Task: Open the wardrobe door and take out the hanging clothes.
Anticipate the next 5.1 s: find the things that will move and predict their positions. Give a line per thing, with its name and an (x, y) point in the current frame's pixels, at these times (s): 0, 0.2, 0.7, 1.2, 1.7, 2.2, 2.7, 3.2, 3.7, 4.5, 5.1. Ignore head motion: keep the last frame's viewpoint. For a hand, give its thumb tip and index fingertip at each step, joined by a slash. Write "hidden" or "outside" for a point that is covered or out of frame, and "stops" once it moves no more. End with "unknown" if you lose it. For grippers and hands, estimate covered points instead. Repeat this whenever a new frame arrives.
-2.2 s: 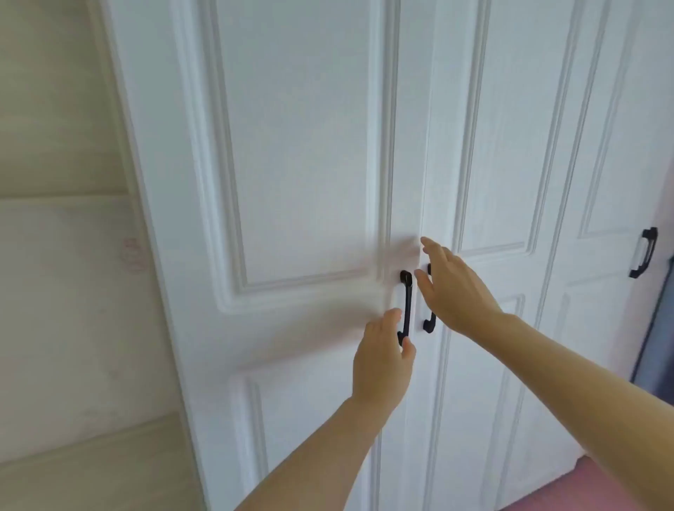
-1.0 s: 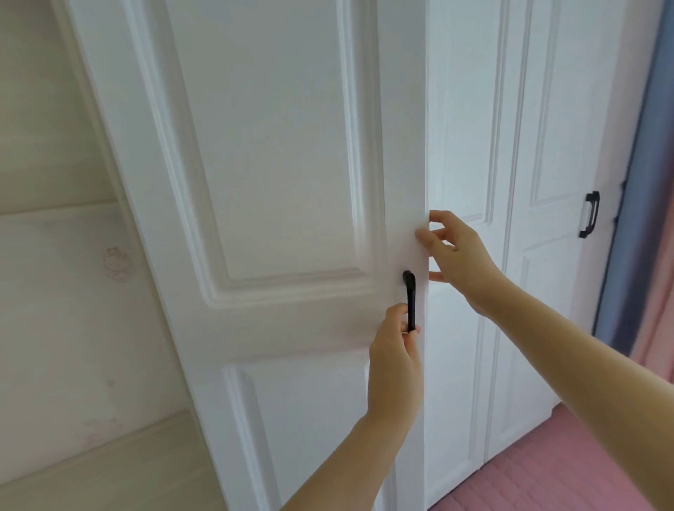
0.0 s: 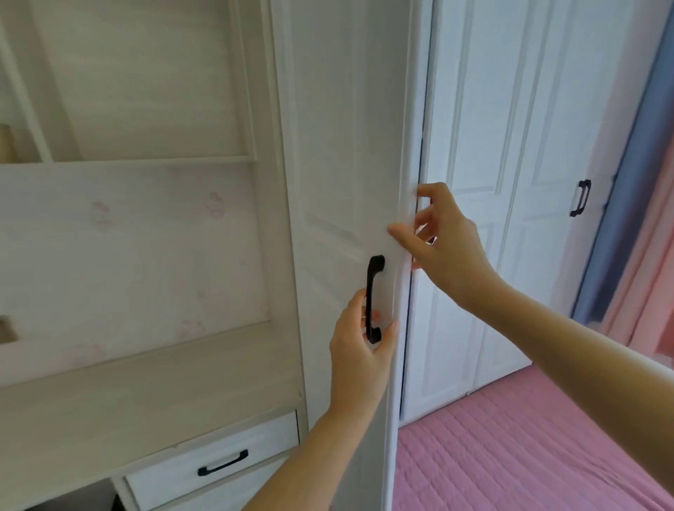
white wardrobe door with black handle: (353, 253) (326, 239) (315, 236) (289, 255) (175, 211) stops
camouflage jacket with gray lining on pink hanger: hidden hidden hidden (305, 371) (305, 371) (305, 371) (305, 371) (304, 351) (327, 317) (332, 301) (333, 303)
white shirt on blue hanger: hidden hidden hidden (437, 258) (437, 258) (437, 258) (437, 258) (437, 258) (399, 208) (390, 195) (409, 193)
left hand: (399, 321)/(373, 287) (351, 335)/(325, 297) (319, 342)/(291, 300) (318, 346)/(288, 308) (395, 319)/(395, 284) (353, 259)/(350, 245) (325, 256)/(318, 246) (328, 243)/(317, 233) (338, 220)/(330, 216) (329, 200)/(329, 202) (331, 196)/(337, 196)
right hand: (391, 222)/(408, 193) (334, 235)/(343, 194) (305, 243)/(316, 195) (374, 263)/(368, 232) (434, 275)/(422, 246) (392, 250)/(388, 237) (334, 236)/(331, 222) (333, 237)/(333, 231) (351, 226)/(354, 215) (350, 209)/(348, 211) (358, 203)/(356, 209)

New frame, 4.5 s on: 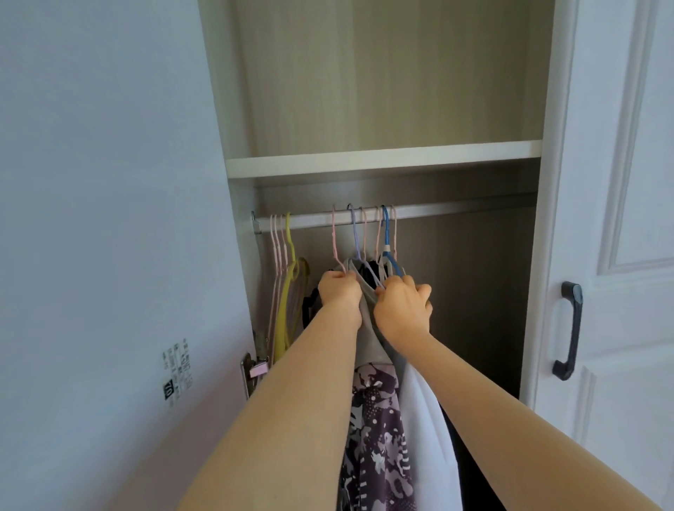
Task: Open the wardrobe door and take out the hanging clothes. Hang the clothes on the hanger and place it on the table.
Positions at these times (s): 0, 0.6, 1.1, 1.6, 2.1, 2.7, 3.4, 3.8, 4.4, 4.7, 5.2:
camouflage jacket with gray lining on pink hanger: (374, 411) (372, 424) outside outside outside hidden hidden hidden hidden hidden hidden
left hand: (351, 274)/(353, 276) (344, 274)/(353, 276) (374, 341)/(386, 341) outside unknown
right hand: (386, 292)/(383, 295) (393, 290)/(389, 303) (458, 389)/(456, 429) unknown

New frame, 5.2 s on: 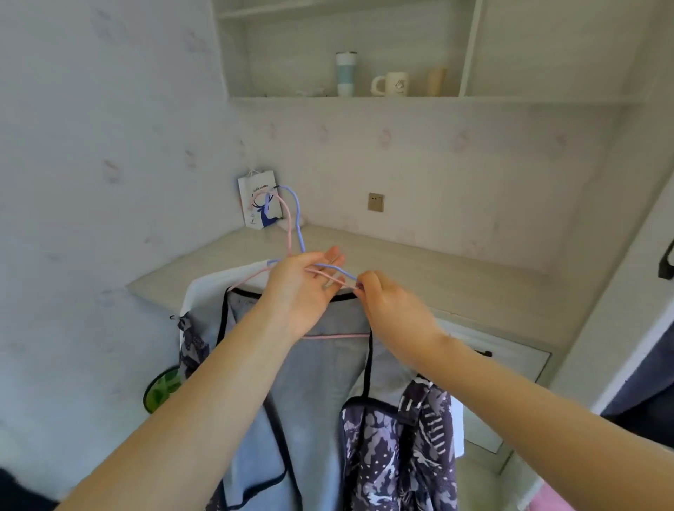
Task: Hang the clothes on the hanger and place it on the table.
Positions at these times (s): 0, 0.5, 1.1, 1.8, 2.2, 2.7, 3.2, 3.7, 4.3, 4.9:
camouflage jacket with gray lining on pink hanger: (326, 406) (284, 342) (293, 289) (255, 248) (242, 240) (248, 249) (255, 276) (255, 280) (253, 287) (252, 286)
white shirt on blue hanger: (456, 421) (188, 248) (273, 205) (233, 174) (221, 169) (230, 191) (238, 229) (238, 231) (189, 256) (189, 256)
left hand: (330, 258)/(331, 251) (277, 242)/(283, 236) (246, 214)/(242, 213) (211, 173)/(209, 182) (202, 171)/(201, 178) (212, 191)/(209, 199) (224, 224)/(220, 229) (225, 227)/(222, 233) (223, 245)/(226, 234) (233, 243)/(228, 237)
right hand: (361, 296)/(369, 297) (317, 240)/(325, 249) (317, 196)/(322, 202) (274, 168)/(278, 175) (257, 165)/(264, 171) (258, 186)/(263, 191) (271, 224)/(273, 227) (269, 224)/(272, 227) (273, 231)/(274, 233) (272, 232)/(274, 228)

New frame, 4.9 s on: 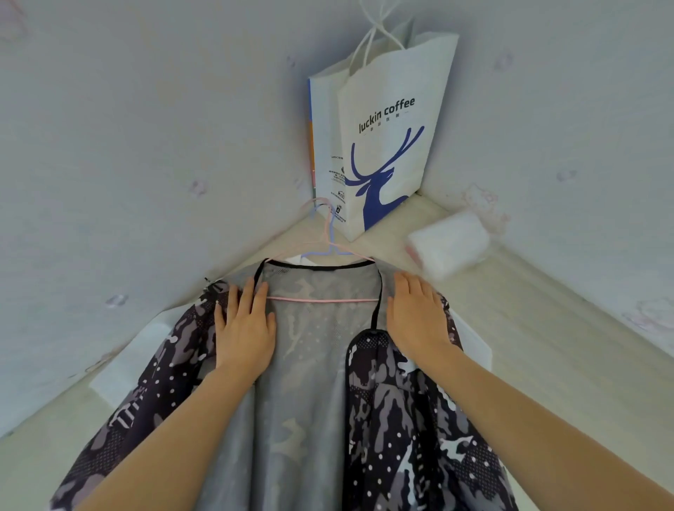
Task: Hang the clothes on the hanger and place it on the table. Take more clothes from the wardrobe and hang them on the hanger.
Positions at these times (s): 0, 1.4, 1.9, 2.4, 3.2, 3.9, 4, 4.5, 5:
camouflage jacket with gray lining on pink hanger: (311, 395) (284, 453) (284, 453) (284, 453) hidden hidden hidden hidden hidden
left hand: (269, 313)/(260, 282) outside unknown
right hand: (393, 298)/(400, 274) outside unknown

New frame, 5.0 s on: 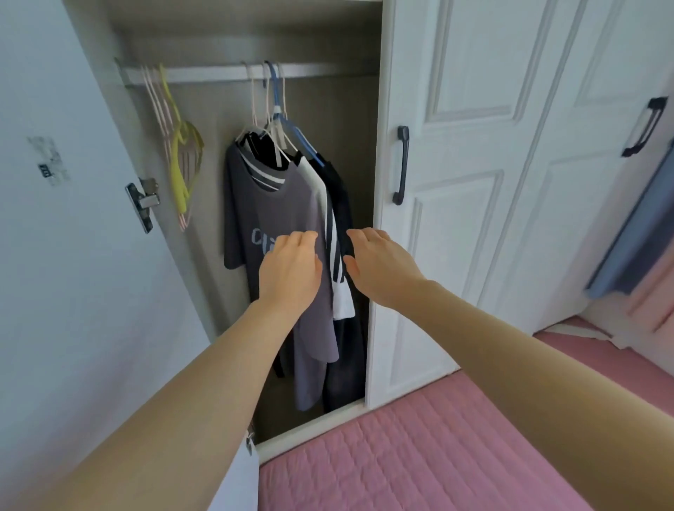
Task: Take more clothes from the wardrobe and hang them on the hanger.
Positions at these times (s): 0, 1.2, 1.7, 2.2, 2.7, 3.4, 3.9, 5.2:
purple printed T-shirt on pink hanger: (279, 227) (273, 286) (251, 268) (253, 286) (276, 348) outside outside hidden
white T-shirt with black stripes on pink hanger: (333, 242) (313, 258) (297, 249) (290, 257) (323, 332) outside outside hidden
left hand: (314, 254)/(312, 234) (251, 166)/(246, 153) (230, 140)/(237, 134) (219, 139)/(226, 127) (235, 206)/(243, 209) outside/(247, 499) unknown
right hand: (348, 252)/(352, 237) (296, 170)/(299, 160) (281, 152)/(283, 145) (274, 144)/(275, 145) (283, 215)/(284, 226) outside unknown

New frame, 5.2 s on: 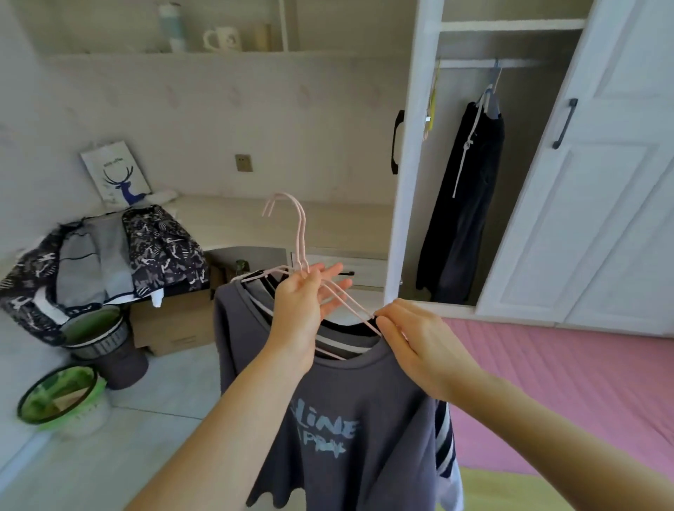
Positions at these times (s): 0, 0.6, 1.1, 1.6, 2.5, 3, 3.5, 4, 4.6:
purple printed T-shirt on pink hanger: (337, 421) (188, 379) (98, 339) (97, 299) (76, 224) (43, 198) (56, 181) (82, 198) (107, 232)
white T-shirt with black stripes on pink hanger: (445, 448) (279, 380) (187, 322) (172, 270) (62, 183) (15, 150) (17, 133) (54, 165) (83, 211)
left hand: (314, 267)/(330, 265) (173, 260)/(191, 259) (98, 251)/(117, 249) (32, 242)/(36, 234) (3, 188)/(5, 183) outside outside (33, 163)/(35, 166) (55, 224)/(53, 231)
right hand: (380, 316)/(371, 325) (216, 285)/(217, 289) (141, 260)/(141, 268) (128, 227)/(124, 233) (99, 162)/(100, 167) (69, 129)/(70, 134) (70, 115)/(72, 120) (98, 152)/(97, 155) (120, 195)/(122, 198)

